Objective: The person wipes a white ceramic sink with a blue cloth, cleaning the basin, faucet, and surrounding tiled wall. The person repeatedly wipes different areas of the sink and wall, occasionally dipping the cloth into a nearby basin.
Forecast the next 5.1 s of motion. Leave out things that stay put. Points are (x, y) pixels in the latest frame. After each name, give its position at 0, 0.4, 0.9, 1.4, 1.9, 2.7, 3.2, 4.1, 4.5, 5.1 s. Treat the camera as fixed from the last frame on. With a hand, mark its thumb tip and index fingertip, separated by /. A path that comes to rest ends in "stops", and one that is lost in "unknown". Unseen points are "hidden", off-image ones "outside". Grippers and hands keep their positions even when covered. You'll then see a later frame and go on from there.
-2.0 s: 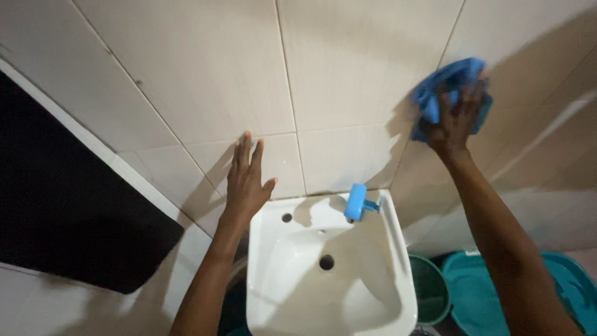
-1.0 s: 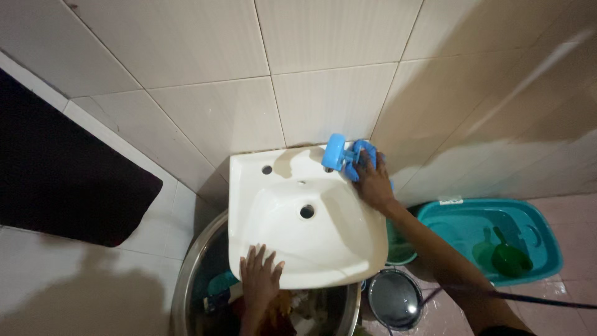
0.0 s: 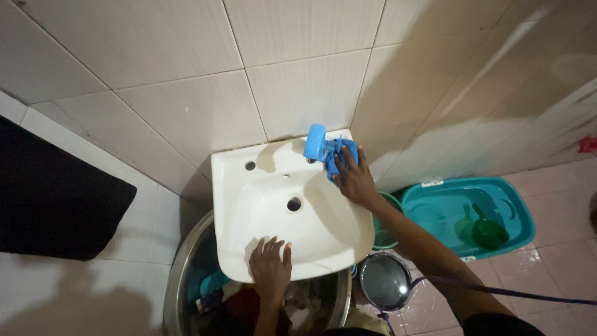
blue cloth: (341, 156) (340, 142) (351, 180) (358, 234) (360, 214) (343, 161) (344, 162) (353, 163) (353, 171) (352, 182)
left hand: (289, 245)/(281, 243) (287, 246)/(280, 243) (287, 246)/(282, 245) (288, 247)/(284, 246) (286, 249)/(282, 246) (283, 251)/(279, 249) (282, 250)/(278, 248) (284, 251)/(280, 246) (284, 251)/(281, 249) (338, 131)/(334, 127)
right hand: (333, 176)/(335, 157) (330, 161)/(336, 155) (345, 205)/(349, 181) (357, 261)/(356, 236) (370, 205)/(374, 187) (334, 166)/(337, 156) (345, 169)/(337, 157) (342, 162)/(336, 152) (348, 176)/(337, 160) (353, 182)/(345, 173)

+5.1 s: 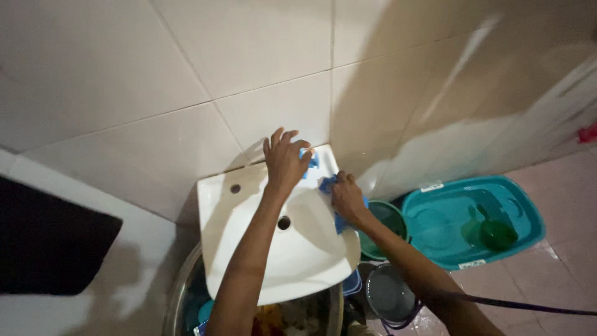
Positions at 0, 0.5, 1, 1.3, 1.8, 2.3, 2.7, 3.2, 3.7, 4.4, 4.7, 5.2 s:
blue cloth: (336, 197) (323, 190) (318, 186) (320, 187) (318, 190) (318, 192) (318, 190) (319, 190) (308, 201) (322, 204) (322, 206) (317, 189)
left hand: (310, 150)/(307, 146) (322, 155)/(313, 154) stops
right hand: (336, 197)/(328, 188) (327, 167)/(329, 159) (325, 163)/(325, 157) (325, 163)/(324, 158) (324, 169)/(324, 163) (322, 173)/(324, 162) (320, 169)/(322, 157) (319, 169)/(320, 157) (313, 186)/(315, 173) (327, 181)/(332, 164) (326, 201)/(326, 183) (306, 187)/(317, 161)

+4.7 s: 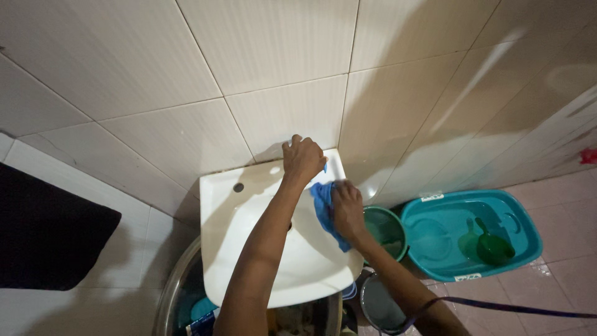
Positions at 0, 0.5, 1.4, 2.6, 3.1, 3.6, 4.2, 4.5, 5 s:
blue cloth: (326, 209) (322, 192) (326, 188) (343, 228) (329, 189) (331, 162) (354, 223) (358, 247) (330, 204)
left hand: (325, 160)/(320, 160) (327, 159)/(318, 160) (322, 158)/(316, 159) (326, 151)/(311, 133) (268, 258)/(261, 252) (272, 258)/(265, 257) stops
right hand: (331, 205)/(332, 186) (311, 190)/(323, 164) (332, 195)/(324, 180) (333, 257)/(334, 232) (328, 207)/(323, 188) (326, 171)/(333, 148) (345, 224)/(353, 217) (342, 259)/(371, 247) (333, 224)/(331, 199)

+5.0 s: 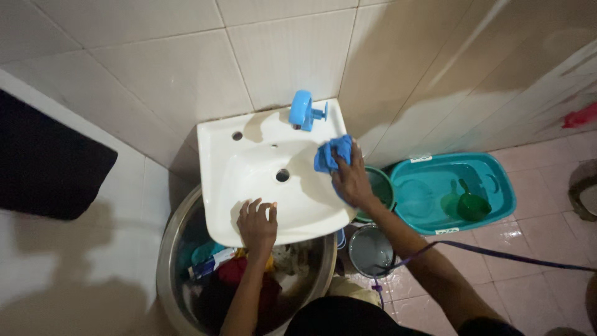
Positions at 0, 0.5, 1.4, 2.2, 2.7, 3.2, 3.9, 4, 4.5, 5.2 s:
blue cloth: (333, 155) (318, 219) (240, 232) (203, 197) (201, 156) (197, 154) (214, 200) (210, 203) (220, 152) (279, 139)
left hand: (275, 206)/(269, 207) (268, 207)/(264, 202) (217, 238)/(206, 231) (212, 230)/(203, 225) (227, 217)/(202, 214) (231, 214)/(208, 209) (226, 210)/(181, 221) (227, 211)/(180, 221) (227, 216)/(188, 214) (229, 217)/(210, 199)
right hand: (334, 174)/(334, 150) (325, 238)/(314, 220) (252, 250)/(231, 242) (210, 216)/(199, 195) (205, 171)/(200, 149) (189, 163)/(188, 144) (204, 217)/(205, 210) (202, 203)/(204, 195) (212, 168)/(206, 147) (280, 156)/(277, 134)

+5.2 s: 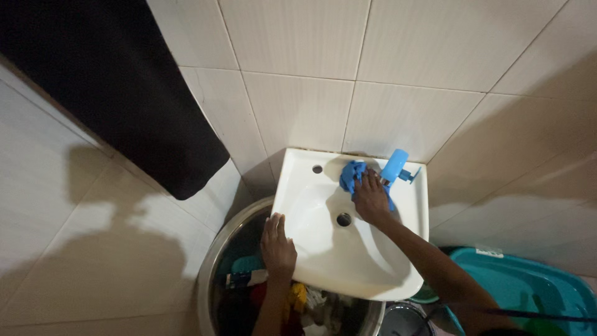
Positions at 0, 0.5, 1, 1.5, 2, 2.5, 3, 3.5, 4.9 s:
blue cloth: (358, 180) (315, 172) (298, 188) (323, 172) (363, 181) (310, 171) (299, 223) (337, 255) (297, 188)
left hand: (291, 238)/(281, 216) (301, 236)/(284, 213) (301, 229)/(283, 213) (301, 231)/(284, 217) (303, 233)/(285, 218) (299, 229)/(278, 213) (294, 229)/(277, 214) (295, 230)/(283, 217) (283, 227)/(272, 213)
right hand: (354, 197)/(357, 175) (305, 184)/(311, 168) (287, 204)/(293, 183) (320, 185)/(323, 168) (360, 193)/(365, 178) (303, 182)/(307, 166) (287, 236)/(292, 213) (324, 271)/(327, 258) (283, 201)/(287, 185)

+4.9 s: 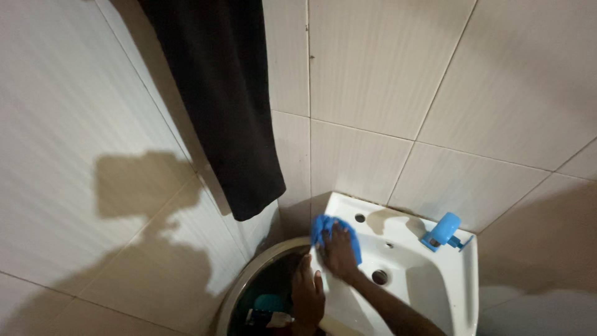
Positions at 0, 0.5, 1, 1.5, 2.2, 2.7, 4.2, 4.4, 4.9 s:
blue cloth: (334, 235) (337, 224) (331, 243) (351, 228) (348, 228) (378, 230) (395, 242) (402, 244) (386, 242)
left hand: (317, 272)/(308, 256) (319, 273)/(306, 257) (319, 273)/(309, 257) (325, 276)/(315, 261) (331, 281)/(321, 261) (332, 281)/(325, 261) (364, 314)/(357, 300) (367, 318)/(360, 307) (371, 318)/(361, 316)
right hand: (319, 246)/(325, 231) (327, 233)/(332, 220) (322, 251)/(324, 242) (337, 232)/(331, 217) (332, 231)/(333, 212) (371, 241)/(370, 221) (395, 257)/(395, 229) (395, 254)/(399, 232) (385, 259)/(377, 231)

